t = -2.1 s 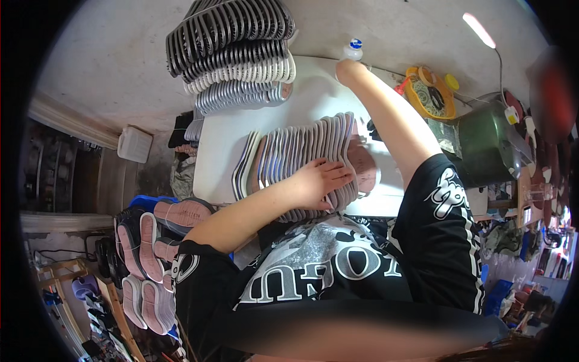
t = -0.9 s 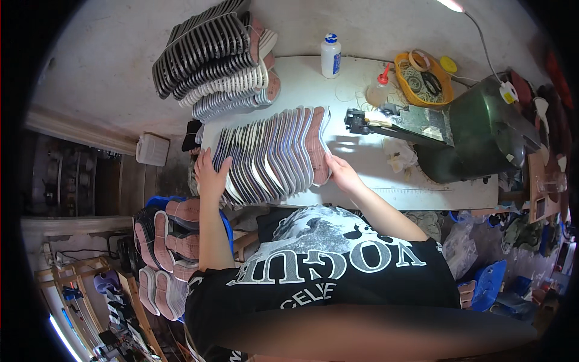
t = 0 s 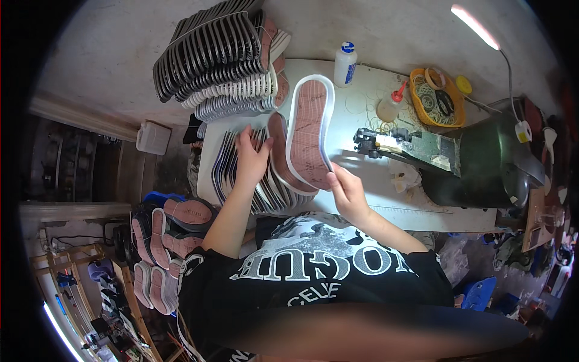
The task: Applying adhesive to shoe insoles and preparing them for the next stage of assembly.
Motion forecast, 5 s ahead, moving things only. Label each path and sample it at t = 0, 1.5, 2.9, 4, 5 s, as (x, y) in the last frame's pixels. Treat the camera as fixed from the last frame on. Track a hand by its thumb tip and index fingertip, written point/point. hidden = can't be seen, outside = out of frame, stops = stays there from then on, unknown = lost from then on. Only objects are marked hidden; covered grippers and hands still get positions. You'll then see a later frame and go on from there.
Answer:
row of nested white-edged insoles: (249, 172) (292, 167) stops
pink insole with white edge: (309, 134) (353, 137) (378, 145) (377, 142) (371, 136)
left hand: (263, 134)/(254, 127) (365, 139)/(357, 123) (387, 116)/(378, 110) (384, 114)/(375, 108) (372, 147)/(377, 129)
right hand: (328, 177)/(321, 162) (358, 171)/(357, 178) (383, 206)/(379, 215) (382, 195)/(372, 184) (376, 161)/(362, 156)

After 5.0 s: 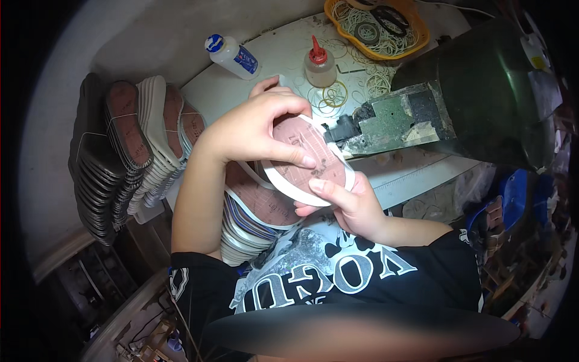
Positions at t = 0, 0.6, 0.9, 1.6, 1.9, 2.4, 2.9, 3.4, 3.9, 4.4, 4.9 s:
pink insole with white edge: (297, 149) (278, 155) (273, 161) (302, 185) (324, 178) (317, 165) (302, 138) (292, 158) (293, 193) (340, 181) (315, 155)
left hand: (306, 164)/(304, 129) (298, 153)/(279, 138) (295, 154)/(273, 141) (313, 152)/(298, 174) (325, 177)/(317, 179) (298, 144)/(293, 162) (305, 142)/(305, 89) (314, 160)/(288, 139) (318, 152)/(302, 172) (322, 147)/(299, 190) (278, 103)/(268, 139)
right hand: (318, 183)/(301, 179) (324, 168)/(304, 170) (325, 159)/(307, 165) (323, 174)/(315, 169) (332, 188)/(323, 179) (340, 223)/(334, 220) (320, 178)/(310, 177) (332, 167)/(315, 167) (326, 152)/(316, 160) (366, 228)/(358, 215) (324, 180)/(316, 176)

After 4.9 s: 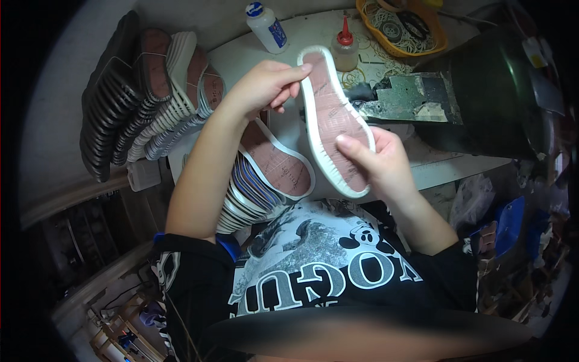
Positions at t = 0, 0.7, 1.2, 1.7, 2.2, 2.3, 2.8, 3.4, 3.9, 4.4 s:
pink insole with white edge: (335, 122) (333, 140) stops
pink insole with white edge: (275, 161) (277, 150) (286, 174) (302, 140) (334, 127) (336, 124) (337, 115) (324, 112) (309, 106) (301, 143)
left hand: (309, 67)/(291, 100) (270, 154)/(245, 144) (274, 146)/(287, 134) (320, 143)/(312, 124) (331, 87)/(325, 78) (333, 83)/(328, 75) (336, 72)/(329, 70) (326, 125)/(324, 93) (321, 114)/(309, 99) (326, 116)/(301, 122)
right hand: (343, 140)/(333, 140) (300, 168)/(306, 138) (327, 173)/(307, 178) (320, 175)/(325, 183) (356, 174)/(347, 169) (359, 167)/(350, 163) (345, 180)/(334, 176) (345, 147)/(324, 147) (356, 120)/(326, 129) (350, 119)/(336, 126)

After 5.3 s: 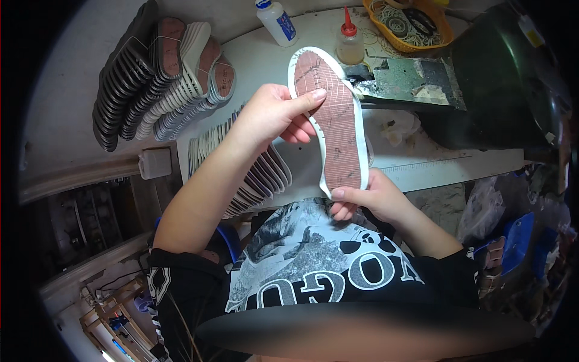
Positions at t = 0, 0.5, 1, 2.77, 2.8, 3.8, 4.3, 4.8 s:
pink insole with white edge: (335, 122) (333, 100) (329, 87) (350, 127) (349, 126) (284, 144) (318, 141) (318, 141)
pink insole with white edge: hidden hidden hidden hidden hidden hidden (289, 136) (280, 152)
left hand: (326, 92)/(315, 117) (317, 54)/(290, 83) (332, 96)/(334, 70) (334, 83)/(303, 111) (336, 82)/(302, 110) (241, 124)/(268, 97) (286, 150)/(270, 126) (253, 125)/(267, 114)
right hand: (337, 195)/(331, 194) (337, 142)/(325, 146) (339, 109)/(324, 117) (375, 147)/(363, 153) (377, 146)/(365, 151) (311, 193)/(300, 172) (295, 167)/(298, 169) (315, 185)/(313, 180)

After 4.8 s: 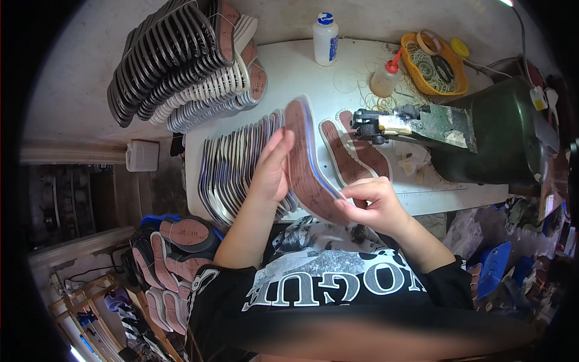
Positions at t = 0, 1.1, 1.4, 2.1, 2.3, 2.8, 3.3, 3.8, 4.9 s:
pink insole with white edge: (309, 165) (369, 139) (375, 137) (366, 130) (364, 124) (349, 118) (361, 157) (373, 148) (374, 116)
left hand: (286, 134)/(296, 125) (372, 102)/(361, 91) (374, 94)/(364, 88) (365, 139)/(377, 109) (367, 130)/(364, 103) (362, 119)/(344, 109) (376, 126)/(350, 149) (374, 130)/(355, 141) (376, 115)/(370, 93)
right hand: (341, 201)/(339, 196) (379, 188)/(365, 173) (387, 183)/(374, 169) (377, 149)/(358, 153) (377, 146)/(358, 142) (385, 135)/(360, 136) (367, 170)/(357, 165) (389, 148)/(376, 150) (385, 139)/(365, 146)

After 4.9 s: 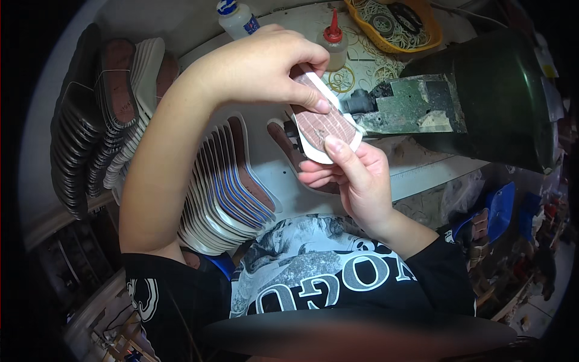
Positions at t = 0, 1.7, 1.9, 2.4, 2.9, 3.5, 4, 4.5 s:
pink insole with white edge: (317, 110) (297, 159) (290, 150) (275, 150) (258, 194) (286, 193) (294, 190) (294, 202)
left hand: (319, 108)/(307, 78) (270, 106)/(271, 132) (240, 141)/(250, 137) (267, 161)/(263, 155) (240, 158)/(248, 129) (297, 190)/(284, 173) (304, 191)/(293, 168) (293, 160)/(293, 168)
right hand: (335, 140)/(313, 151) (322, 206)/(318, 194) (316, 181)/(316, 158) (280, 197)/(288, 177) (305, 236)/(285, 223) (302, 181)/(306, 175) (319, 177)/(318, 165) (299, 209)/(299, 215)

